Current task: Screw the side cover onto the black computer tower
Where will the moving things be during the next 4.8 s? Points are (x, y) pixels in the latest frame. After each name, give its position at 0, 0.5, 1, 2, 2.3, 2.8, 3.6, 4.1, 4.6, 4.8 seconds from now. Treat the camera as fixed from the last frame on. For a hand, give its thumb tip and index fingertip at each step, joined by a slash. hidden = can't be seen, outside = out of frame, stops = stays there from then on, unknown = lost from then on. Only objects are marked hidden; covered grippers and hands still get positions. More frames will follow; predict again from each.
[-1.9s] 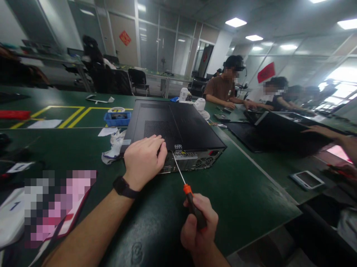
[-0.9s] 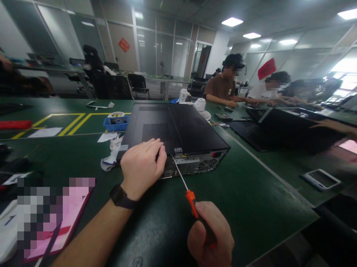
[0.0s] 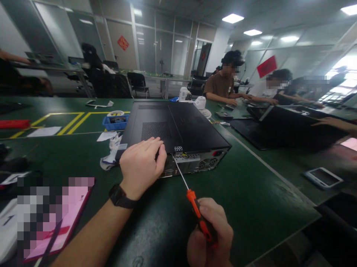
right hand: (200, 231)/(204, 212) (201, 232)/(203, 212) (197, 228)/(199, 211) (201, 232)/(203, 211) (204, 226)/(204, 213) (201, 224)/(205, 211) (201, 228)/(206, 210) (203, 223)/(206, 210) (202, 224)/(209, 210) (203, 229)/(208, 211)

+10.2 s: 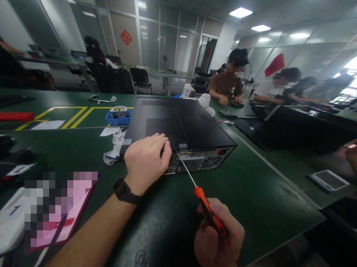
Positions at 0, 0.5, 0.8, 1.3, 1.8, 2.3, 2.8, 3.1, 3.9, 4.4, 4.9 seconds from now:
right hand: (208, 225)/(213, 209) (208, 223)/(213, 209) (210, 222)/(214, 209) (210, 222)/(213, 208) (210, 225)/(213, 208) (211, 227)/(213, 208) (211, 228)/(214, 208) (210, 222)/(214, 208) (211, 229)/(213, 208) (214, 233)/(213, 209) (213, 229)/(213, 209)

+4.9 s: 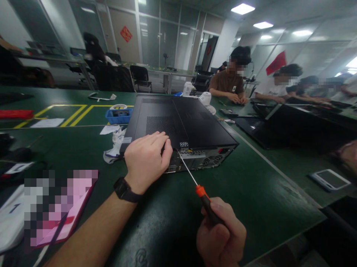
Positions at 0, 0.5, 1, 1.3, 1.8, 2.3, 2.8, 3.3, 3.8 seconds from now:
right hand: (214, 228)/(214, 208) (211, 224)/(217, 207) (213, 223)/(218, 208) (213, 223)/(217, 206) (211, 223)/(216, 207) (209, 222)/(215, 206) (214, 224)/(216, 204) (212, 225)/(217, 207) (210, 224)/(216, 206)

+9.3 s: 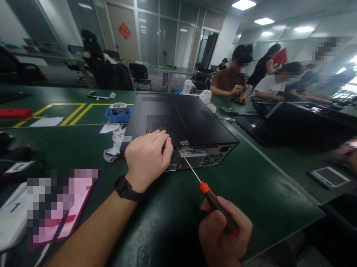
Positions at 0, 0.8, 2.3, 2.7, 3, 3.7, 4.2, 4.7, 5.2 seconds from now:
orange and black screwdriver: (205, 188) (204, 188) (199, 192) stops
left hand: (168, 141)/(169, 138) (169, 141)/(171, 137) (181, 149)/(186, 153) (181, 148)/(186, 152) (181, 149)/(186, 153) (181, 149)/(186, 152) (184, 147)/(185, 152) (182, 148)/(186, 152) (181, 149)/(186, 152)
right hand: (212, 213)/(222, 202) (210, 210)/(217, 199) (206, 218)/(209, 201) (207, 222)/(208, 205) (210, 219)/(207, 207) (202, 209)/(206, 203) (201, 208)/(205, 201) (204, 207)/(206, 199) (203, 210)/(205, 199)

